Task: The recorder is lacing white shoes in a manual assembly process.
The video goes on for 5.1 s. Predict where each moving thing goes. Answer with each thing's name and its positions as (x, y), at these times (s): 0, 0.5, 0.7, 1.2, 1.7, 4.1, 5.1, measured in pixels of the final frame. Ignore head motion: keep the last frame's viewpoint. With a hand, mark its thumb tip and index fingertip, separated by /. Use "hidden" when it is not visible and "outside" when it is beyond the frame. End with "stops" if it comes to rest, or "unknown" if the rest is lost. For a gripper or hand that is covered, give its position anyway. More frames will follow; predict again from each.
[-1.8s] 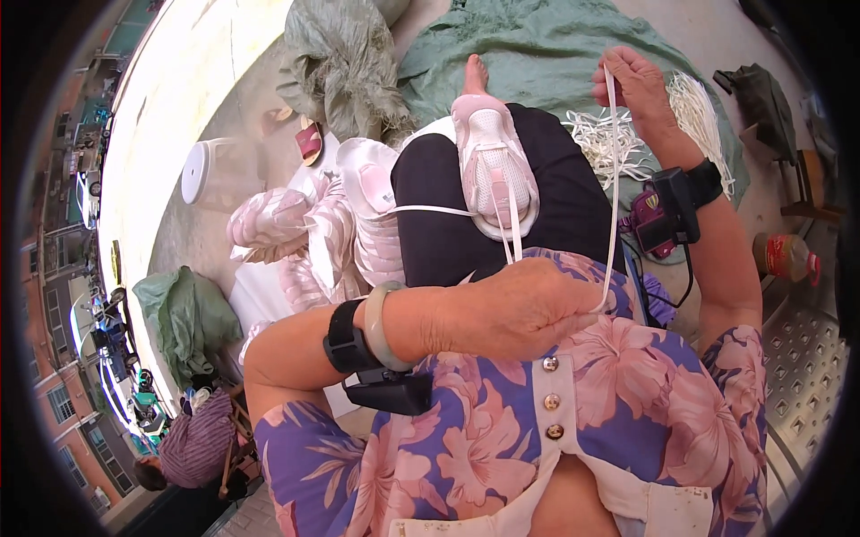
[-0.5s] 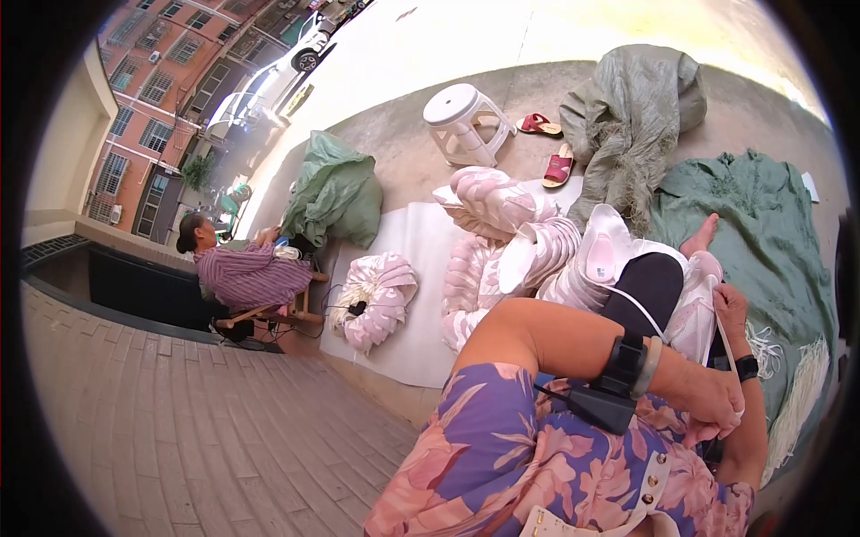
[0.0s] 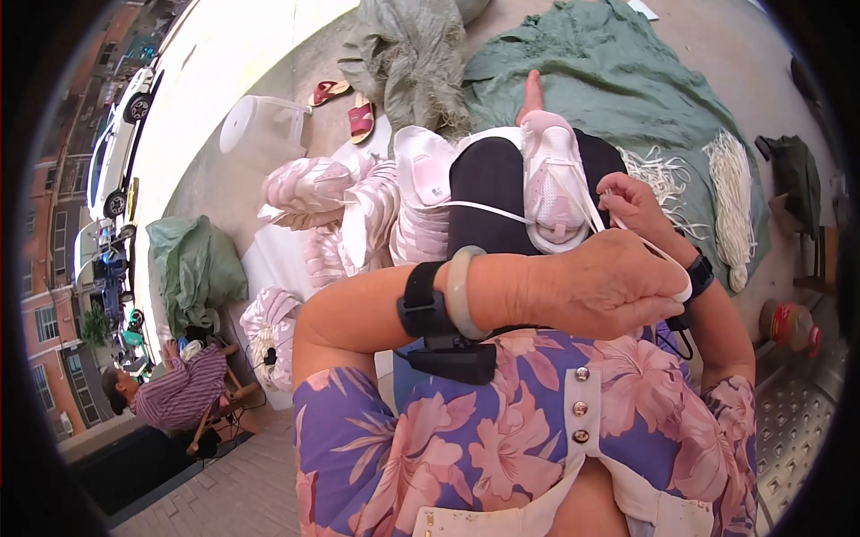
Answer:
white shoelace: (591, 212) (597, 220) (605, 216) (583, 210) (568, 178) (527, 153) (554, 175)
left hand: (673, 312)/(647, 302) (672, 345)/(648, 331) (678, 351)/(656, 338) (637, 339)/(615, 325) (461, 224)/(470, 217) (259, 180)/(259, 176) (533, 188)/(525, 199)
right hand: (605, 200)/(600, 194) (573, 220)/(554, 190) (583, 225)/(570, 192) (585, 232)/(574, 214) (658, 251)/(654, 250) (782, 194)/(780, 194) (585, 180)/(586, 189)

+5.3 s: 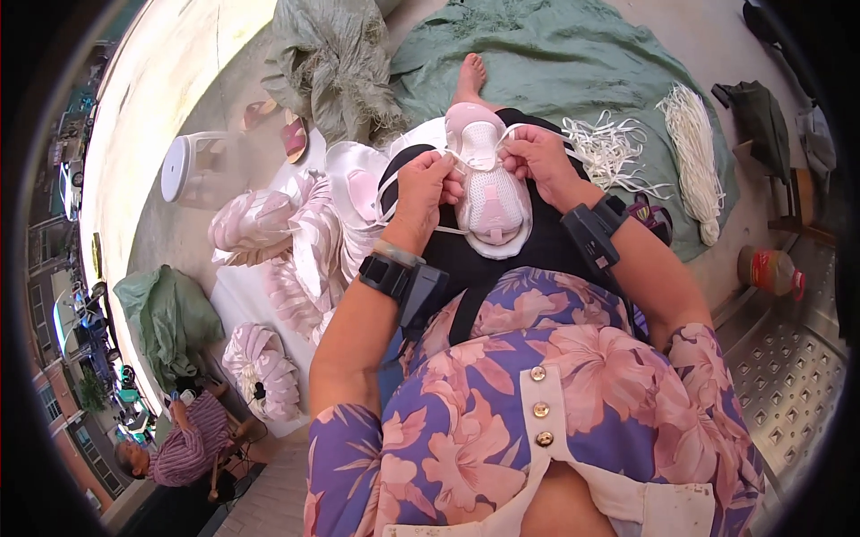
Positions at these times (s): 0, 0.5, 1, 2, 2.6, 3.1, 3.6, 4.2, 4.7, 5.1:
pink and white shoe upper: (486, 180) (488, 180) (487, 181) (491, 175) (480, 136) (491, 137) (487, 158) (495, 175) (486, 183) (486, 182)
white shoelace: (481, 160) (486, 165) (486, 166) (492, 161) (411, 176) (423, 162) (545, 145) (523, 176) (488, 177) (484, 171)
left hand: (451, 155)/(452, 167) (452, 176)/(452, 186) (451, 173)/(453, 184) (468, 163)/(454, 162) (493, 166)/(487, 162) (499, 177)/(496, 172) (472, 185)/(469, 182) (475, 186)/(469, 176) (438, 149)/(425, 143) (422, 161)/(418, 137)
right hand: (507, 143)/(507, 148) (516, 158)/(518, 164) (518, 163)/(518, 162) (535, 163)/(535, 161) (503, 160)/(495, 148) (495, 163)/(496, 155) (473, 185)/(475, 174) (666, 230)/(670, 225) (559, 206)/(555, 181) (526, 197)/(521, 178)

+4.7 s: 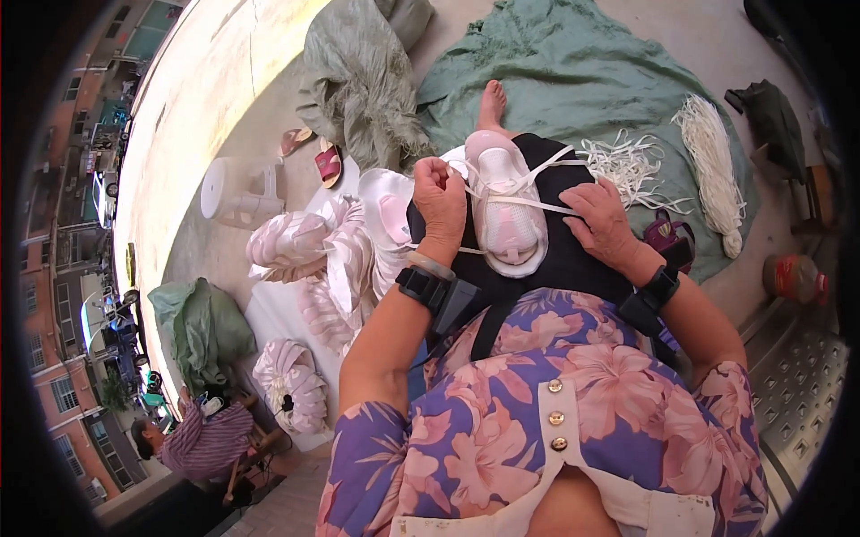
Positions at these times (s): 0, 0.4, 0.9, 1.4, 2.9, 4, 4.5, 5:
left hand: (458, 172)/(446, 167) (443, 183)/(439, 161) (466, 190)/(467, 185) (487, 202)/(486, 190) (390, 247)/(388, 247) (491, 216)/(486, 211) (441, 250)/(435, 260) (417, 223)/(419, 214)
right hand: (574, 221)/(568, 197) (541, 214)/(535, 195) (613, 221)/(612, 215) (596, 242)/(601, 216) (542, 215)/(541, 181) (526, 187)/(541, 193) (543, 217)/(542, 208) (562, 218)/(566, 205)

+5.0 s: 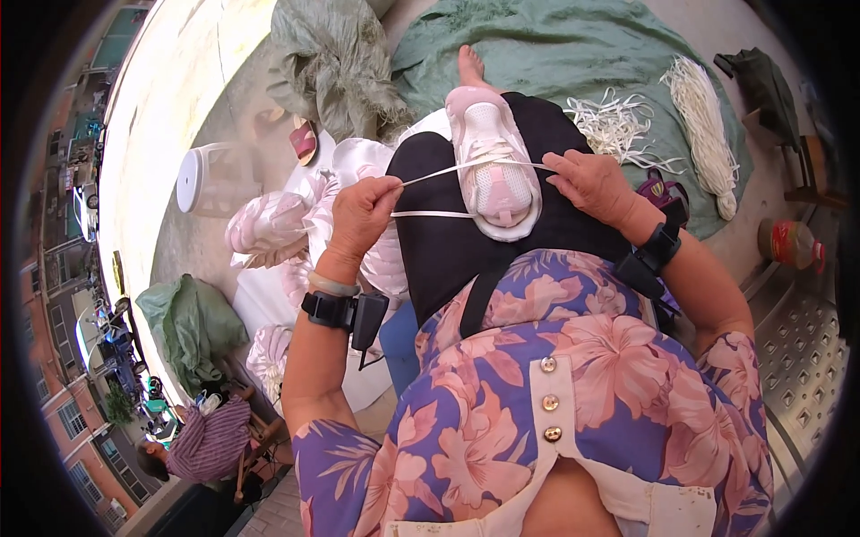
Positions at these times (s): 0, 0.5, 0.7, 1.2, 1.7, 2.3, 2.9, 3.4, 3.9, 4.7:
left hand: (397, 192)/(399, 182) (307, 258)/(307, 257) (276, 278)/(274, 286) (448, 205)/(452, 217) (448, 156)/(455, 166) (454, 163)/(455, 167) (456, 165)/(455, 164) (459, 158)/(455, 156) (467, 158)/(462, 153) (464, 158)/(444, 158)
right hand: (554, 178)/(558, 164) (668, 169)/(667, 161) (714, 169)/(713, 164) (560, 185)/(558, 195) (544, 134)/(535, 137) (537, 146)/(536, 146) (528, 153)/(533, 150) (531, 158)/(542, 158) (527, 178)/(540, 168) (531, 172)/(540, 171)

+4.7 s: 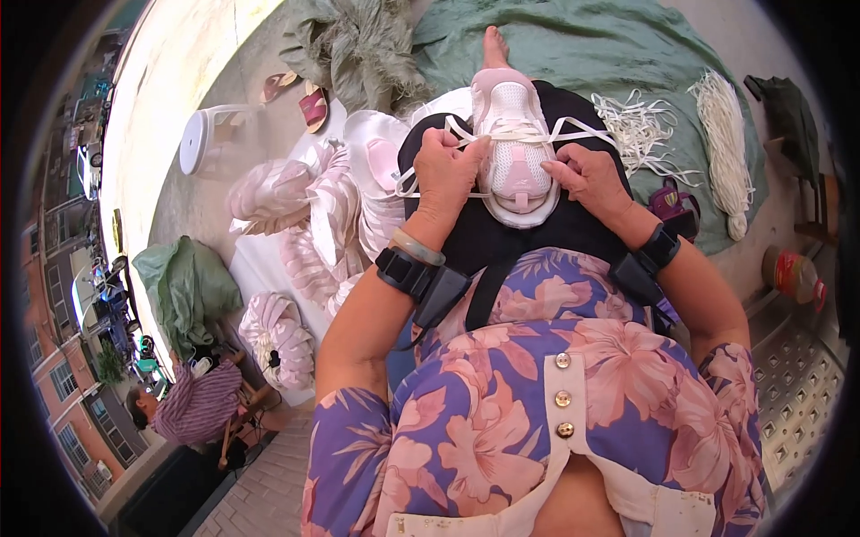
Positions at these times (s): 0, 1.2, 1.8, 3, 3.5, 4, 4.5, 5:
pink and white shoe upper: (515, 148) (511, 137) (514, 149) (514, 149) (510, 150) (473, 135) (484, 157) (483, 143)
white shoelace: (516, 134) (509, 130) (517, 142) (519, 148) (527, 141) (486, 134) (496, 141) (498, 139)
left hand: (482, 144)/(460, 142) (493, 159)/(496, 139) (469, 132)/(462, 111) (478, 113)/(486, 135) (514, 132)/(509, 130) (602, 185)/(605, 146) (463, 133)/(453, 110) (524, 181)/(509, 184)
right hand: (549, 167)/(558, 166) (527, 160)/(527, 154) (655, 225)/(655, 215) (640, 210)/(642, 216) (551, 174)/(551, 166) (632, 198)/(629, 207) (516, 174)/(519, 187) (528, 194)/(528, 204)

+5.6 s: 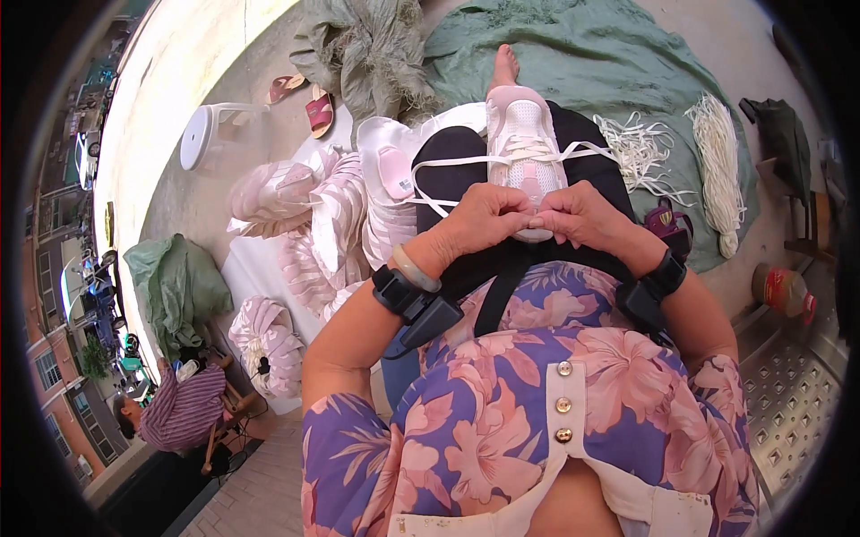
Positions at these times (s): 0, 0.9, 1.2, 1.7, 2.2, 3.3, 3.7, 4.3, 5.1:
white shoelace: (527, 153) (528, 153) (526, 154) (528, 154) (528, 149) (540, 158) (554, 162) (557, 161) (523, 157)
left hand: (528, 221)/(525, 223) (513, 186)/(508, 177) (509, 186)/(511, 177) (514, 185)/(518, 176) (515, 184)/(516, 168) (513, 174)/(515, 162) (533, 171)/(532, 163) (534, 171)/(532, 162) (375, 210)/(373, 210)
right hand: (536, 219)/(547, 232) (545, 190)/(549, 169) (543, 189)/(546, 168) (547, 184)/(545, 168) (542, 176)/(543, 166) (599, 194)/(596, 187) (589, 198)/(594, 177) (552, 186)/(553, 160) (557, 187)/(566, 160)

